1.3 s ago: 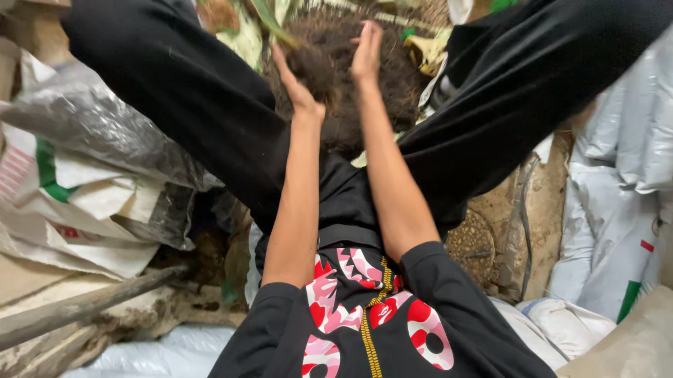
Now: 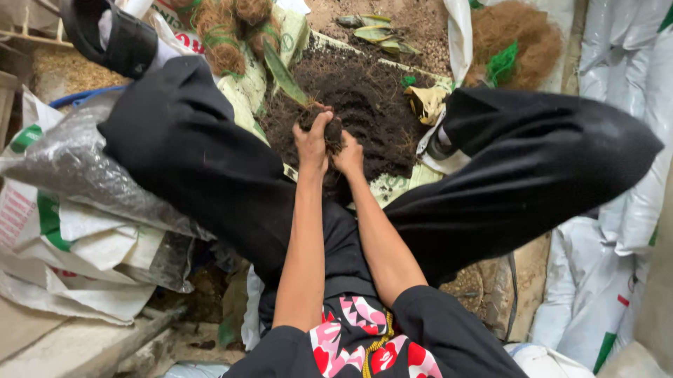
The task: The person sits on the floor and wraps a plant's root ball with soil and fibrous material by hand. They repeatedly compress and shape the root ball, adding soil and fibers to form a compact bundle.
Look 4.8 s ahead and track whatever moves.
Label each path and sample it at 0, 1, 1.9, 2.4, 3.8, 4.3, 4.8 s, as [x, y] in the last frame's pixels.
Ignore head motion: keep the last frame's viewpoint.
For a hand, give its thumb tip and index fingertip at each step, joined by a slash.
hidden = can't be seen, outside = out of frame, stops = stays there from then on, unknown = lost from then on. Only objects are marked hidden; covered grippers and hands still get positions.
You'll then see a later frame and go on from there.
green-leaved plant with soil root ball: [325, 122] [327, 144] [331, 154] [327, 159] [324, 131] [314, 143] [320, 152]
left hand: [328, 112]/[320, 107] [308, 125]/[318, 117] [320, 132]/[330, 121] [311, 131]/[327, 120] [319, 126]/[308, 123] [301, 126]/[325, 114] [317, 130]/[330, 117]
right hand: [328, 143]/[337, 136] [338, 166]/[334, 141] [344, 160]/[337, 136] [324, 166]/[324, 152] [375, 119]/[366, 113] [321, 152]/[315, 137] [326, 165]/[328, 133]

